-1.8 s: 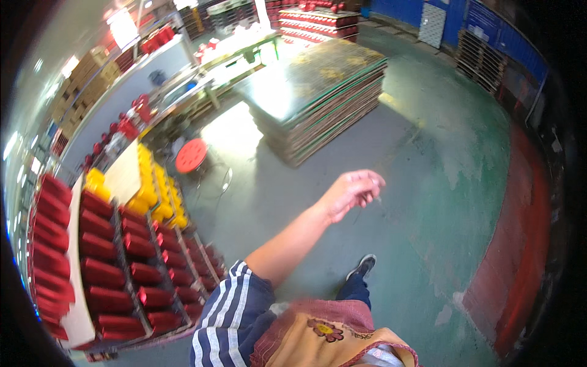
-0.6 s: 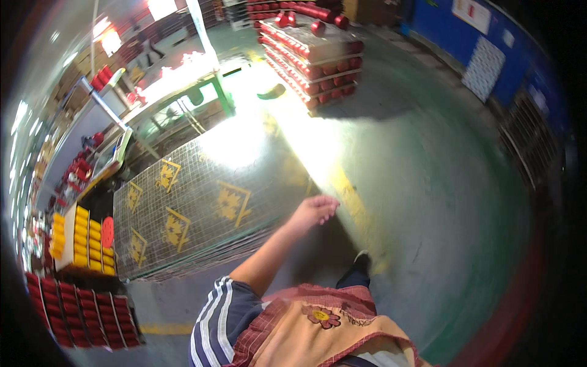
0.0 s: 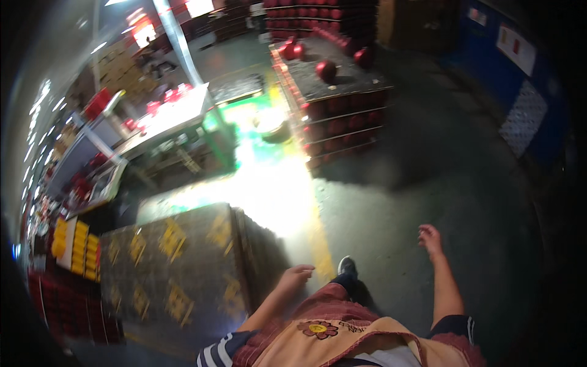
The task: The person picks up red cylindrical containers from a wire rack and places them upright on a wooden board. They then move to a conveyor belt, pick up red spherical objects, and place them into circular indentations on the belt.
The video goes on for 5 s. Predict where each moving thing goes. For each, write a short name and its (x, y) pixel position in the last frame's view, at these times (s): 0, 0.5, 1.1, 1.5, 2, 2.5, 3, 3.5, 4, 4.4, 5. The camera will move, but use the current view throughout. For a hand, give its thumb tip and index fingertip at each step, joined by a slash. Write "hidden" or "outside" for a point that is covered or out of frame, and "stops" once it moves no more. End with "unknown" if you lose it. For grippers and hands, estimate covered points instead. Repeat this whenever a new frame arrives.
round red bottle: (326, 71) (326, 71) (330, 71) (330, 72) (280, 79) (245, 69) (242, 72) (239, 70) (204, 97) (170, 121) (128, 151)
round red bottle: (364, 57) (364, 57) (365, 65) (366, 62) (334, 58) (269, 55) (260, 64) (255, 66) (225, 88) (187, 98) (144, 108)
left hand: (309, 272)/(312, 269) (314, 98)/(313, 90) (329, 80)/(334, 68) (328, 80)/(335, 71) (277, 79)/(272, 78) (239, 70)/(246, 70) (238, 72)/(247, 70) (238, 71)/(246, 70) (205, 95)/(213, 94) (168, 118)/(176, 115) (124, 149)/(129, 144)
right hand: (422, 232)/(420, 227) (402, 133)/(403, 127) (364, 65)/(367, 58) (367, 66)/(369, 57) (346, 61)/(354, 58) (279, 58)/(272, 57) (269, 67)/(261, 69) (267, 71)/(262, 72) (239, 91)/(234, 92) (202, 100)/(196, 101) (157, 105)/(158, 110)

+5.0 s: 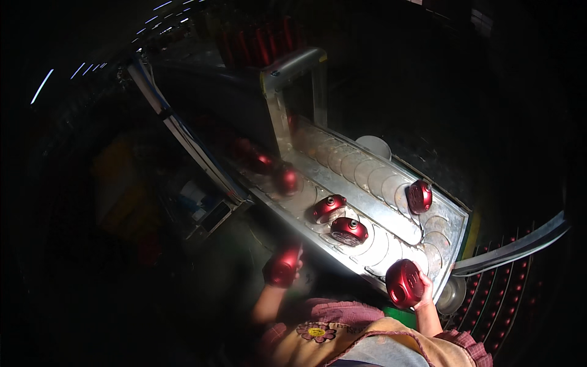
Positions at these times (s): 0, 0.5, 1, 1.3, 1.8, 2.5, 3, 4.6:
round red bottle: (283, 265) (324, 162) (357, 158) (359, 149) (328, 139) (328, 139) (328, 139) hidden
round red bottle: (405, 283) (447, 272) (455, 196) (421, 164) (397, 155) (374, 147) (374, 147) hidden
round red bottle: (419, 196) (419, 196) (419, 196) (419, 196) (357, 171) (349, 140) (349, 140) hidden
round red bottle: hidden hidden (288, 180) (288, 180) (288, 180) (347, 232) (374, 246) hidden
round red bottle: (286, 178) (286, 178) (286, 178) (286, 178) (286, 178) (379, 255) (407, 261) hidden
left hand: (274, 254)/(293, 244) (326, 154)/(318, 140) (361, 166)/(362, 149) (372, 167)/(372, 155) (360, 164)/(364, 158) (337, 232)/(355, 229) (372, 252)/(378, 247) unknown
right hand: (423, 272)/(409, 262) (456, 276)/(451, 263) (451, 227)/(460, 219) (409, 185)/(413, 175) (385, 175)/(387, 162) (381, 254)/(391, 233) (404, 264)/(417, 254) unknown

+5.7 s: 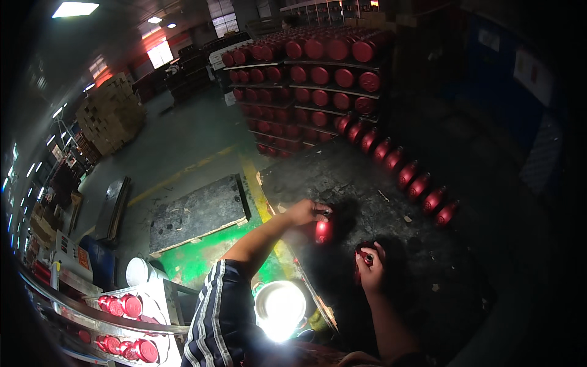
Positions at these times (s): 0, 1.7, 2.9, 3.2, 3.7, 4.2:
round red bottle: (365, 263) outside (105, 361) (106, 355) (126, 348) (137, 346)
round red bottle: (323, 228) outside (99, 361) (107, 354) (115, 348) (126, 339)
round red bottle: (299, 229) hidden hidden (79, 352) hidden hidden
left hand: (327, 223)/(330, 211) outside outside/(110, 363) (114, 357)/(113, 352) (125, 349)/(126, 344) (122, 355)/(121, 352)
right hand: (358, 258)/(364, 251) outside (111, 357)/(111, 355) (118, 354)/(117, 352) (130, 344)/(129, 341) (143, 343)/(145, 333)

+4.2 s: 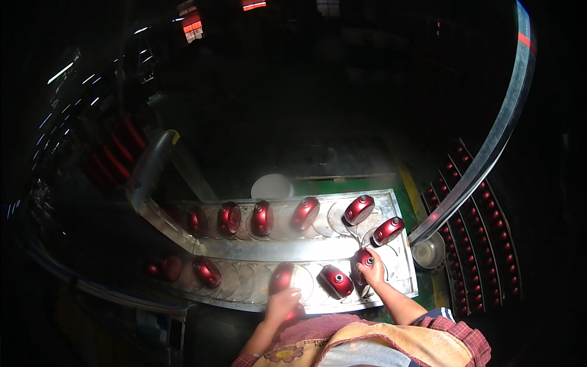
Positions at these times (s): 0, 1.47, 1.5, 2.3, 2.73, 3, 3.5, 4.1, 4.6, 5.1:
round red bottle: (363, 268) (380, 228) (380, 228) (380, 228) (380, 228) (380, 228) (380, 228) hidden hidden hidden
round red bottle: (291, 310) (406, 298) (406, 298) (406, 298) (406, 298) (406, 298) (406, 298) hidden hidden hidden
round red bottle: (207, 272) (207, 272) (207, 272) (314, 283) (322, 281) (330, 278) (364, 266) (364, 266) hidden hidden
round red bottle: hidden hidden hidden (360, 274) (360, 267) (365, 263) (374, 240) (374, 240) hidden hidden
left hand: (298, 296)/(298, 290) (328, 254)/(328, 251) (331, 255)/(331, 252) (314, 274)/(312, 264) (331, 278)/(332, 271) (322, 293)/(325, 281) (279, 353)/(282, 353) (342, 362)/(344, 361) (430, 320)/(427, 319) (485, 231)/(485, 229)
right hand: (359, 266)/(368, 250) (406, 276)/(414, 262) (402, 275)/(409, 261) (350, 274)/(366, 256) (357, 269)/(367, 252) (365, 269)/(383, 253) (371, 302)/(382, 286) (407, 330)/(409, 318) (471, 300)/(475, 290) (522, 250)/(524, 244)

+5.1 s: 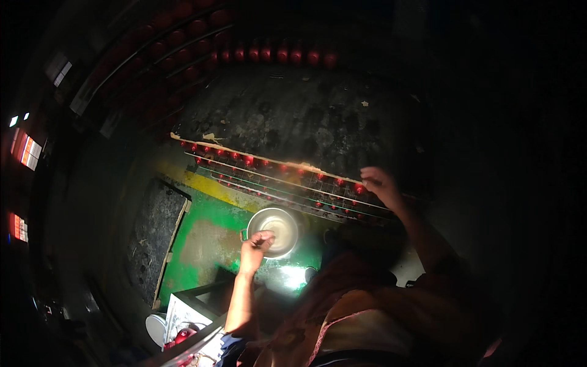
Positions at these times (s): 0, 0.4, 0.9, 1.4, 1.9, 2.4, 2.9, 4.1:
round red bottle: (330, 60) (330, 60) (332, 67) (331, 66) (340, 68) (371, 122) (371, 129) (402, 128)
round red bottle: (314, 58) (314, 58) (314, 58) (314, 59) (320, 57) (343, 118) stops
round red bottle: (297, 57) (297, 57) (297, 57) (299, 57) (299, 63) (301, 114) (307, 122) (307, 124)
round red bottle: (283, 56) (283, 56) (281, 61) (286, 60) (285, 67) (283, 116) (287, 128) (254, 161)
left hand: (272, 240)/(272, 234) (262, 91)/(257, 79) (298, 59)/(295, 48) (304, 52)/(304, 48) (298, 59)/(296, 54) (304, 102)/(302, 98) (305, 111)/(303, 106) (246, 159)/(231, 150)
right hand: (363, 185)/(362, 172) (331, 52)/(332, 41) (324, 55)/(322, 47) (317, 52)/(316, 48) (328, 58)/(325, 52) (347, 112)/(342, 105) (353, 114)/(349, 105) (414, 119)/(416, 111)

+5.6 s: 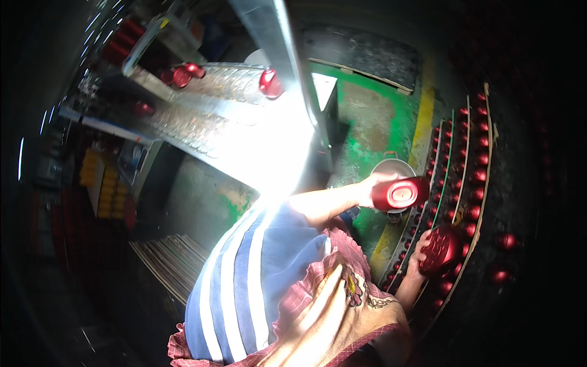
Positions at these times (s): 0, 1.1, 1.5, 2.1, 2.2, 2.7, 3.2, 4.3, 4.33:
round red bottle: (440, 250) (215, 116) (229, 63) (220, 63) (220, 64) (199, 71) (199, 71) hidden hidden
round red bottle: (400, 194) (196, 87) (209, 69) (194, 68) (194, 68) (194, 68) (194, 68) hidden hidden
round red bottle: hidden (245, 81) (245, 81) (218, 78) (216, 76) (185, 73) (185, 73) hidden hidden
left hand: (393, 175)/(406, 182) (192, 85)/(186, 75) (214, 70)/(209, 60) (216, 73)/(215, 69) (216, 72)/(216, 68) (213, 86)/(215, 82) (282, 180)/(288, 177) (501, 253)/(516, 253) (501, 252)/(515, 252)
right hand: (448, 260)/(442, 231) (256, 128)/(271, 114) (253, 76)/(252, 63) (236, 80)/(231, 67) (235, 82)/(231, 67) (238, 117)/(240, 105) (307, 207)/(313, 195) (496, 272)/(510, 274) (495, 275)/(509, 276)

